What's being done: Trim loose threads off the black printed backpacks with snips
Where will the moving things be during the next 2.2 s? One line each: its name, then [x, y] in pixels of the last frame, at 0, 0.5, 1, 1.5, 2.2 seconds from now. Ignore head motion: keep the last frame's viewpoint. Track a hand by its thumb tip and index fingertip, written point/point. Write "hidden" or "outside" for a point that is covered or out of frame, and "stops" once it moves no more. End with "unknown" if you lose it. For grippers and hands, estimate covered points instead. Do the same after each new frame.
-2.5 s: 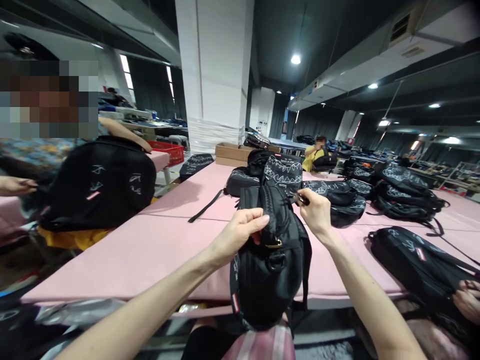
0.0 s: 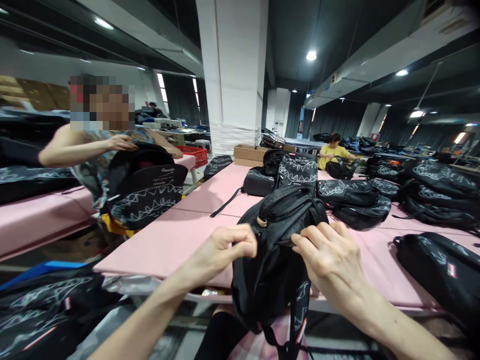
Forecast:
black printed backpack: [277, 262] [271, 261] [267, 253] [260, 252] [271, 242]
small thread snips: [289, 242] [285, 245] [281, 247] [277, 245] [330, 243]
left hand: [259, 240]/[250, 258] [241, 232]/[235, 245] [241, 229]/[241, 235] [229, 213]/[231, 201] [270, 190]/[273, 190]
right hand: [302, 238]/[296, 244] [295, 242]/[291, 243] [293, 244]/[287, 243] [288, 243]/[282, 240] [318, 237]/[318, 221]

